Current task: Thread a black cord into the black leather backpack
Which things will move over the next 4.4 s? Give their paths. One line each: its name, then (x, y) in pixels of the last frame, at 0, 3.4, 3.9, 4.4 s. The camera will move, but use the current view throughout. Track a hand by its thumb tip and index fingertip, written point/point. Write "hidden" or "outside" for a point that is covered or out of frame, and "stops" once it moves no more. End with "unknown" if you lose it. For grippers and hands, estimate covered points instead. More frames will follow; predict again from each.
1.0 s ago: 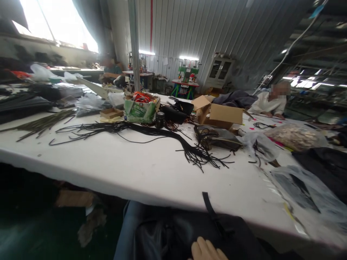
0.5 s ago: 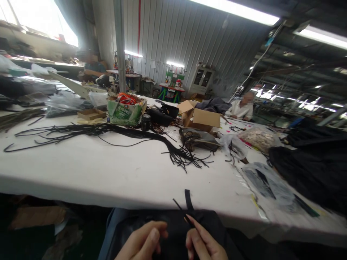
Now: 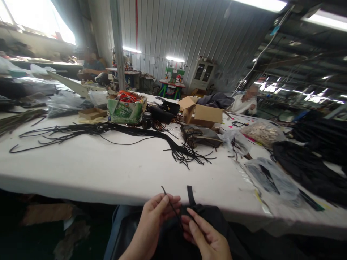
black leather backpack: (173, 235) hidden (170, 174) (171, 180)
black cord: (175, 210) hidden (176, 165) (178, 174)

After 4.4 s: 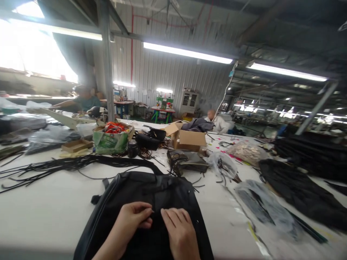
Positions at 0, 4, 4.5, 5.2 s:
black cord: (155, 211) hidden hidden (170, 185)
small black cord stopper: hidden (52, 120) (112, 136) (160, 190)
left hand: (155, 206)/(153, 206) (53, 120)/(56, 120) (112, 136)/(113, 134) (162, 195)/(159, 188)

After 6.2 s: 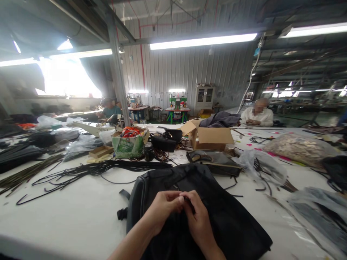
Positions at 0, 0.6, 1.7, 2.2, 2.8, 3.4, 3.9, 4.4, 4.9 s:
black cord: (188, 202) (196, 193) (193, 201) (193, 203) (193, 202) (193, 202) (193, 202) (198, 204) (200, 205)
small black cord stopper: (182, 198) (182, 198) (186, 200) (187, 200) (189, 202) stops
left hand: (186, 198)/(187, 194) (187, 206)/(185, 192) (186, 203)/(188, 195) (186, 204)/(191, 196) (185, 205)/(193, 197) (186, 205)/(194, 197) (186, 205)/(193, 197) stops
right hand: (184, 200)/(180, 195) (195, 194)/(193, 194) (198, 202)/(192, 198) (198, 204)/(191, 199) (199, 203)/(195, 203) (197, 202)/(194, 204) (196, 202)/(193, 203) (196, 201)/(194, 203) (197, 200)/(194, 201)

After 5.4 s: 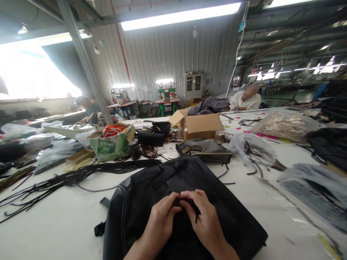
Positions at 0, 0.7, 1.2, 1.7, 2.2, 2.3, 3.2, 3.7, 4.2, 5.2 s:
black cord: (192, 207) (190, 210) (192, 211) (190, 212) (186, 206) (186, 204) (178, 203) stops
small black cord stopper: (177, 202) (176, 204) (177, 203) (176, 203) (169, 199) (170, 200) (173, 202) (173, 203) stops
left hand: (175, 207)/(182, 195) (177, 207)/(182, 199) (176, 207)/(182, 198) (175, 207)/(182, 198) (168, 203)/(172, 191) (169, 204)/(172, 192) (171, 206)/(176, 196) (172, 207)/(178, 198) (173, 208)/(178, 197) (176, 211)/(179, 197)
right hand: (185, 200)/(182, 196) (182, 201)/(181, 202) (184, 202)/(179, 199) (183, 203)/(179, 197) (205, 213)/(192, 212) (206, 211)/(193, 210) (183, 205)/(176, 199) (181, 203)/(178, 207) (183, 205)/(177, 204) (183, 202)/(179, 201)

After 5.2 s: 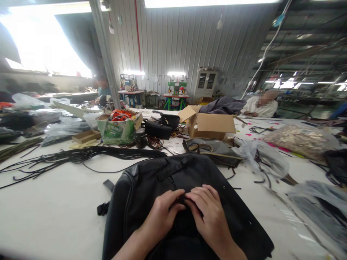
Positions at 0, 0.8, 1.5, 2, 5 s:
black leather backpack: (182, 207) (182, 207) (182, 207) (180, 203) (171, 190)
black cord: (185, 199) (185, 199) (177, 205) (177, 190) (184, 202)
left hand: (181, 206)/(186, 193) (180, 206)/(188, 198) (174, 192)/(179, 192) (179, 200)/(180, 209) unknown
right hand: (190, 199)/(186, 197) (190, 199)/(187, 200) (189, 198)/(188, 200) (183, 209)/(183, 191) (210, 187)/(205, 176)

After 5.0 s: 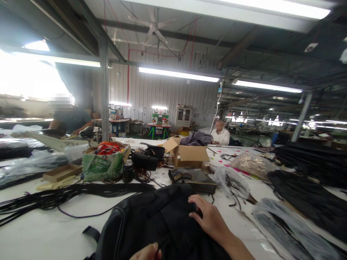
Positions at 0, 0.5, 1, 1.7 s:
black cord: (173, 237) (176, 237) (192, 213) (197, 212)
right hand: (194, 215)/(189, 204) (194, 216)/(190, 208) (191, 209)/(197, 210) (200, 212)/(196, 208)

